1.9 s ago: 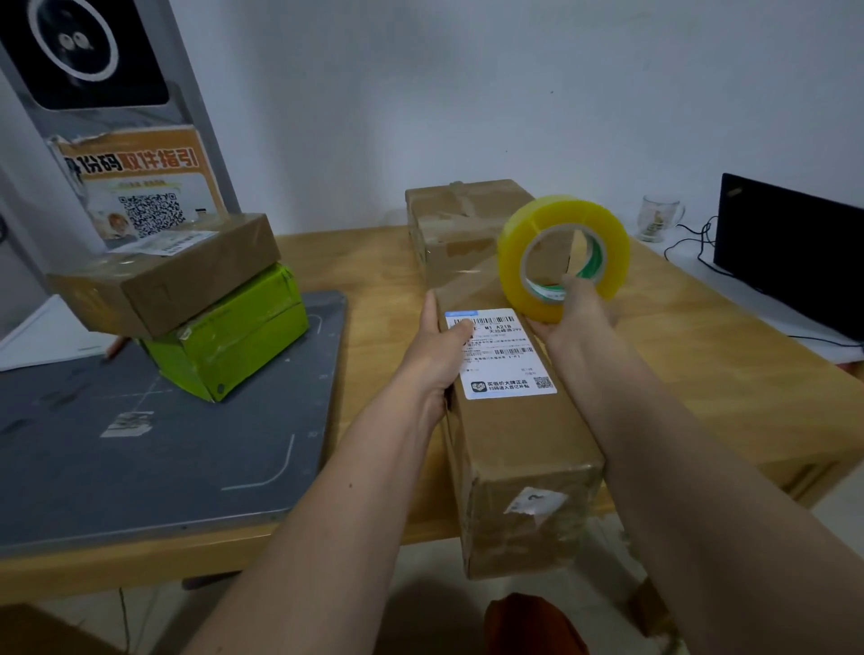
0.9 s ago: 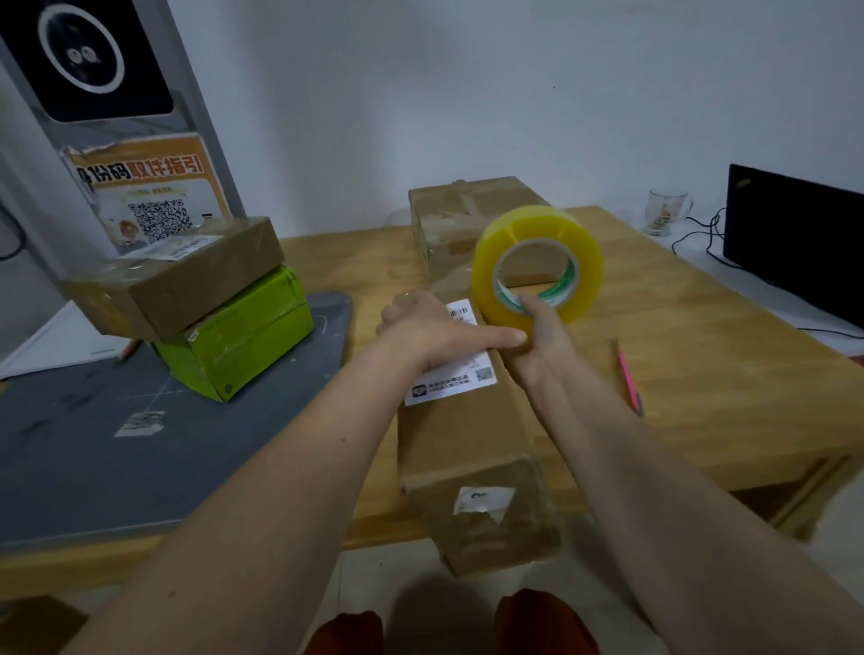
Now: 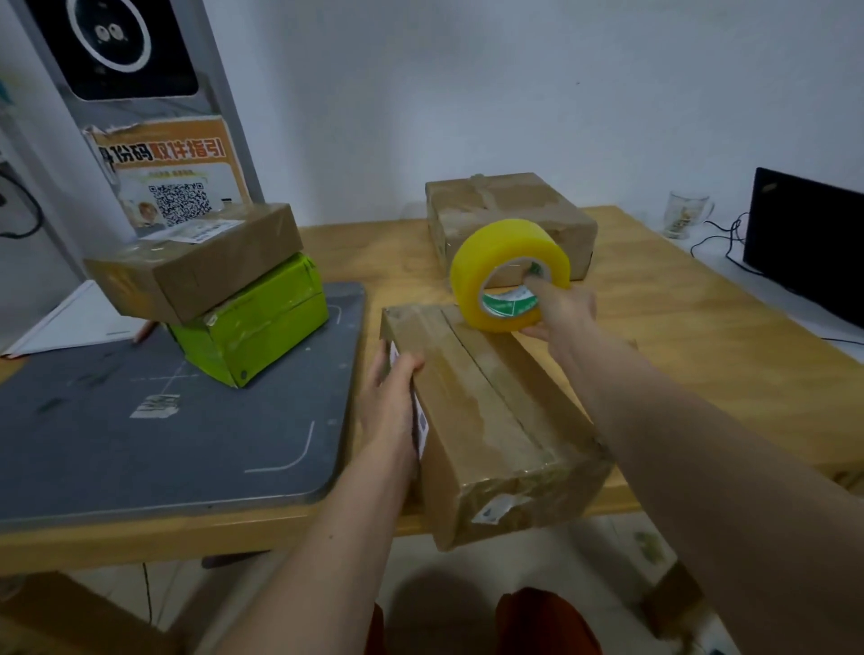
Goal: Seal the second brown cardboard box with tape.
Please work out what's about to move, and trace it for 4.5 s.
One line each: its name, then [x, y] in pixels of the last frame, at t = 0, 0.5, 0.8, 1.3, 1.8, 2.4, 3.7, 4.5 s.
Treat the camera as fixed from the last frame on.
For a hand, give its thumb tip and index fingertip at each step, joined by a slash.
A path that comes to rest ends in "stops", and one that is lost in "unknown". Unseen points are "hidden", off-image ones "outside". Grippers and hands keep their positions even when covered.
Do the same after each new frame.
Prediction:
narrow brown cardboard box with white label: [489, 416] [497, 419] [513, 409] [526, 401] [546, 397] [558, 384] stops
yellow packing tape roll: [510, 275] [478, 274] [452, 279] [445, 294] [449, 289] [451, 285] [443, 276] [441, 279]
pink utility knife: [648, 373] [648, 373] hidden hidden hidden hidden [530, 362] [512, 365]
left hand: [420, 355]/[392, 335] [450, 357]/[387, 336] [414, 377]/[384, 364] [477, 364]/[424, 313] [472, 356]/[439, 308] [476, 347]/[451, 304] [477, 342]/[459, 309] [478, 340]/[458, 308]
right hand: [522, 276]/[537, 287] [506, 274]/[509, 303] [471, 266]/[477, 291] [461, 283]/[462, 283] [646, 305]/[628, 291] [659, 377]/[661, 392] [531, 359]/[526, 347] [537, 364]/[516, 355]

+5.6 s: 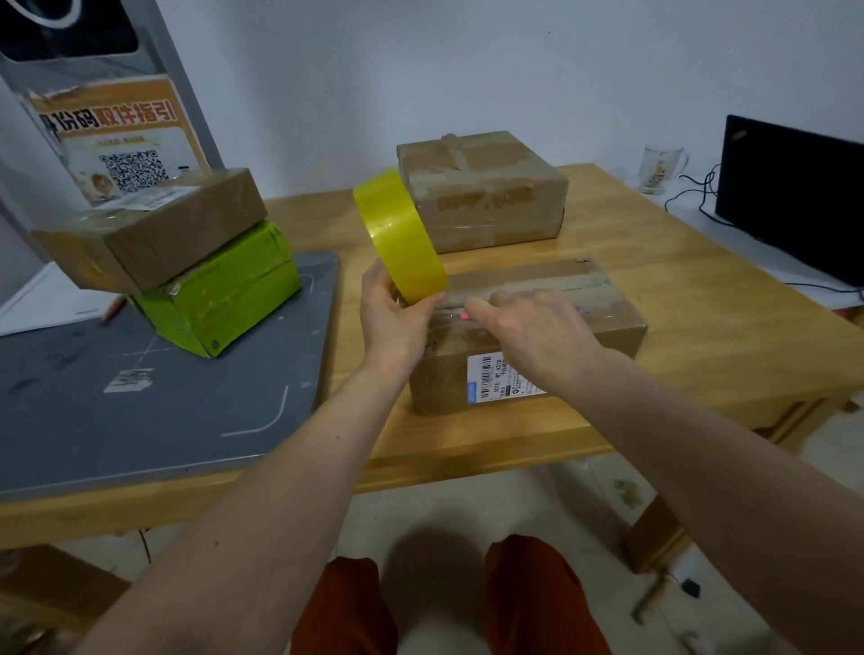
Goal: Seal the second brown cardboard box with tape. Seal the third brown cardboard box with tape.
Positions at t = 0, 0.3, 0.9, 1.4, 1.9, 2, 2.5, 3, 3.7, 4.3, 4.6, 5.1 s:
narrow brown cardboard box with white label: [524, 335] [524, 335] [524, 335] [524, 335] [524, 335] [524, 335] [524, 335] [524, 335] [517, 333] [509, 328] [511, 328] [489, 330]
yellow packing tape roll: [400, 236] [387, 237] [360, 248] [326, 255] [270, 283] [256, 303] [259, 333] [277, 340] [257, 345] stops
pink utility knife: [467, 316] [482, 308] [496, 305] [458, 306] [361, 339] [341, 360] [335, 366] [347, 364] [567, 260] [639, 291] [638, 333] [609, 318]
left hand: [441, 292]/[405, 262] [437, 287]/[402, 264] [420, 285]/[390, 267] [387, 290]/[356, 275] [315, 341]/[287, 321] [299, 360]/[270, 341] [293, 384]/[258, 348] [291, 396]/[265, 376] [495, 312]/[420, 266] [436, 312]/[438, 322] [481, 308]/[402, 259] [450, 369]/[433, 275]
right hand: [506, 316]/[478, 306] [519, 317]/[492, 302] [460, 303]/[451, 285] [427, 308]/[417, 289] [332, 341]/[322, 335] [301, 364]/[304, 359] [297, 390]/[314, 373] [289, 398]/[340, 369] [551, 269]/[554, 270] [601, 287]/[601, 290] [620, 292]/[608, 315] [589, 276]/[573, 290]

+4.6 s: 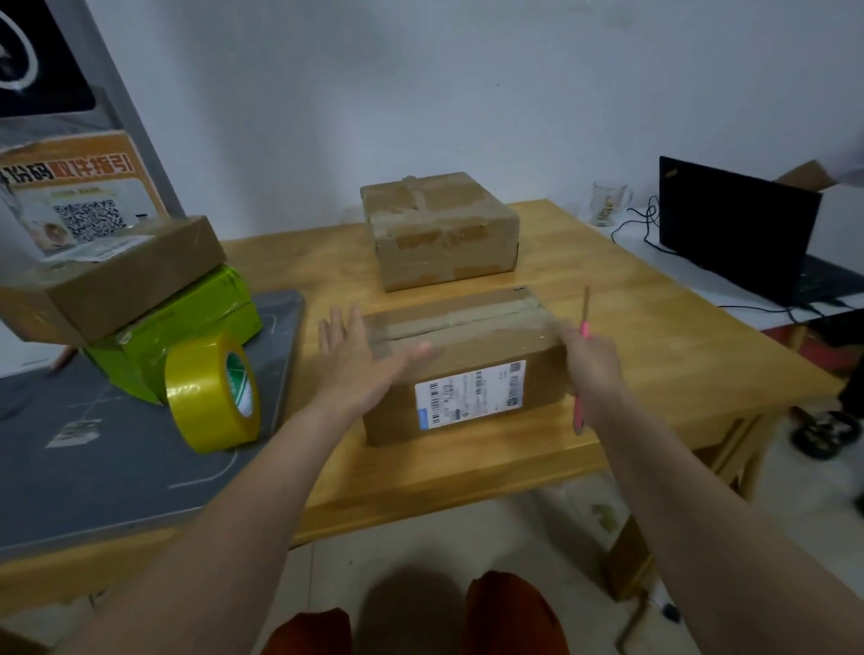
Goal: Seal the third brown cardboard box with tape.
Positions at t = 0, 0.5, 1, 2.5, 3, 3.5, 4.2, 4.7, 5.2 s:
narrow brown cardboard box with white label: [466, 362] [445, 362] [344, 284] [291, 242] stops
pink utility knife: [582, 362] [556, 349] [444, 362] [509, 266] [524, 293] [550, 358] [569, 307] [582, 270] [582, 270]
large worn brown cardboard box: [439, 230] [439, 230] [439, 230] [440, 228] [454, 251] [441, 310] [399, 330] [416, 266] [435, 360]
left hand: [430, 345]/[357, 300] [403, 406]/[389, 314] [398, 328]/[292, 326] [408, 247]/[373, 236] [411, 268]/[380, 248] [377, 336]/[353, 327] [330, 345]/[286, 335] [349, 326]/[325, 308] [372, 387]/[349, 366]
right hand: [563, 325]/[554, 346] [534, 310]/[521, 323] [410, 319]/[405, 323] [498, 255]/[522, 236] [512, 287]/[546, 263] [534, 375]/[556, 339] [530, 303]/[528, 315] [522, 281]/[520, 275] [548, 326]/[562, 310]

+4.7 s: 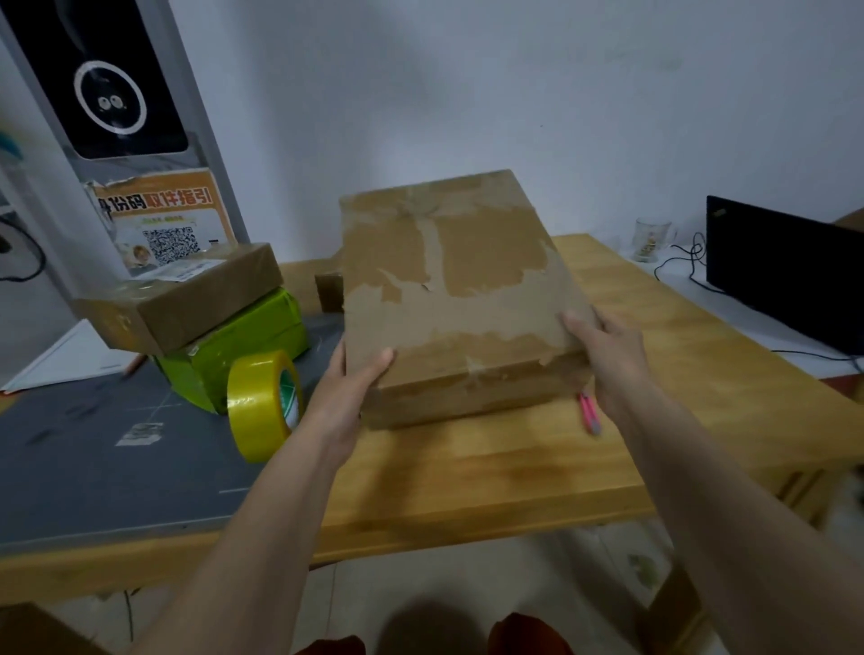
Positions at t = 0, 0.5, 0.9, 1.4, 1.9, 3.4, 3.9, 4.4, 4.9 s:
yellow packing tape roll: [265, 405] [265, 405] [265, 405] [265, 405] [265, 405] [265, 405] [276, 401] stops
large worn brown cardboard box: [459, 297] [474, 388] [463, 340] [464, 370] [468, 370] [483, 381] stops
left hand: [395, 351]/[372, 333] [418, 411]/[394, 390] [418, 375]/[375, 329] [421, 411]/[397, 382] [399, 373]/[371, 364] [361, 408]/[337, 381] [293, 451]/[256, 407] [289, 469]/[278, 427] [292, 460]/[275, 429]
right hand: [563, 316]/[560, 310] [588, 362]/[603, 347] [550, 332]/[569, 319] [581, 360]/[601, 340] [561, 357]/[631, 346] [424, 357]/[448, 361] [408, 327]/[423, 352] [401, 361]/[389, 369] [404, 338]/[403, 344]

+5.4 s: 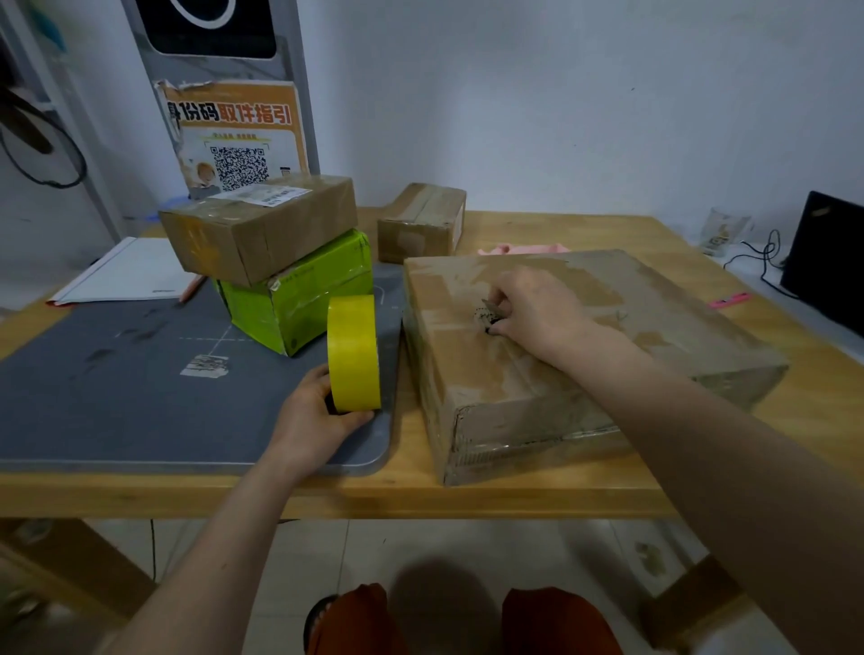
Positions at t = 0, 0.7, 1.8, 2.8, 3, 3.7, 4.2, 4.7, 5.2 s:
yellow packing tape roll: [354, 352] [353, 352] [354, 354] [421, 229] [524, 186] [619, 314] [658, 456] [630, 428] [614, 390]
left hand: [374, 413]/[361, 378] [372, 413]/[357, 377] [368, 416]/[360, 384] [386, 329]/[381, 322] [448, 293]/[456, 297] [530, 319]/[535, 303] [518, 301]/[516, 305] [507, 277]/[506, 285] [503, 268]/[498, 274]
right hand: [495, 322]/[494, 308] [495, 320]/[494, 324] [347, 329]/[387, 297] [452, 146]/[410, 199] [605, 158]/[582, 175] [629, 344]/[662, 286] [628, 496]/[617, 418] [580, 434]/[584, 398] [585, 370]/[577, 366]

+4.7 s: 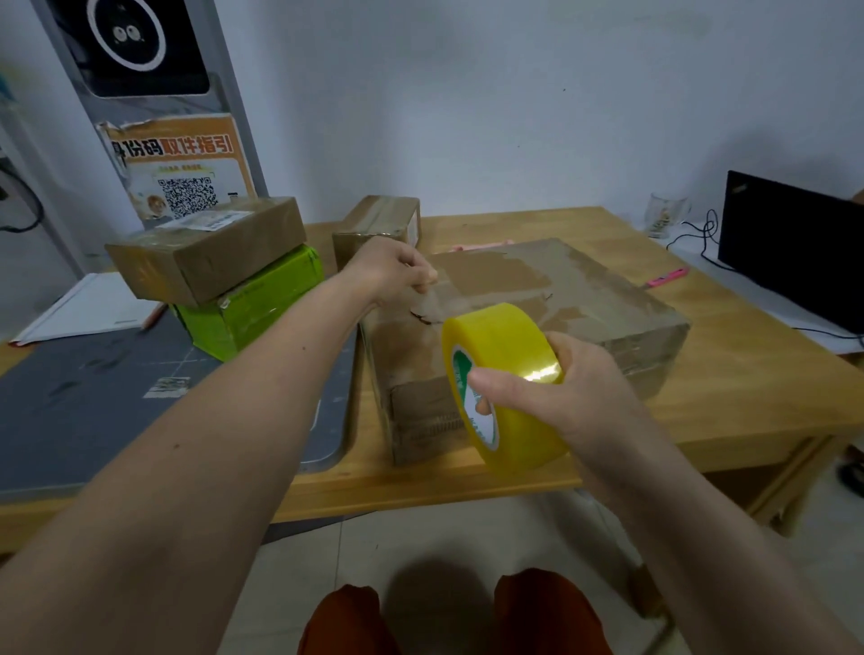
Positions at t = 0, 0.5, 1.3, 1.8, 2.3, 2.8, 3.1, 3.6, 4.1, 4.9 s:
yellow packing tape roll: [506, 388] [494, 358] [603, 321] [572, 300] [555, 281] [552, 285] [543, 281] [549, 284] [551, 287] [603, 364]
left hand: [436, 275]/[433, 281] [433, 267]/[427, 272] [476, 280]/[476, 292] [463, 265]/[454, 274] [461, 282]/[438, 260] [486, 307]/[493, 290] [495, 321]/[491, 289] [465, 311]/[470, 288] [469, 309]/[475, 290] [508, 393]/[502, 304]
right hand: [459, 396]/[483, 370] [467, 344]/[473, 343] [597, 328]/[603, 306] [550, 271]/[559, 233] [516, 239]/[522, 229] [514, 236]/[532, 211] [533, 317]/[569, 290] [544, 318]/[564, 298] [544, 320]/[566, 294] [586, 398]/[614, 377]

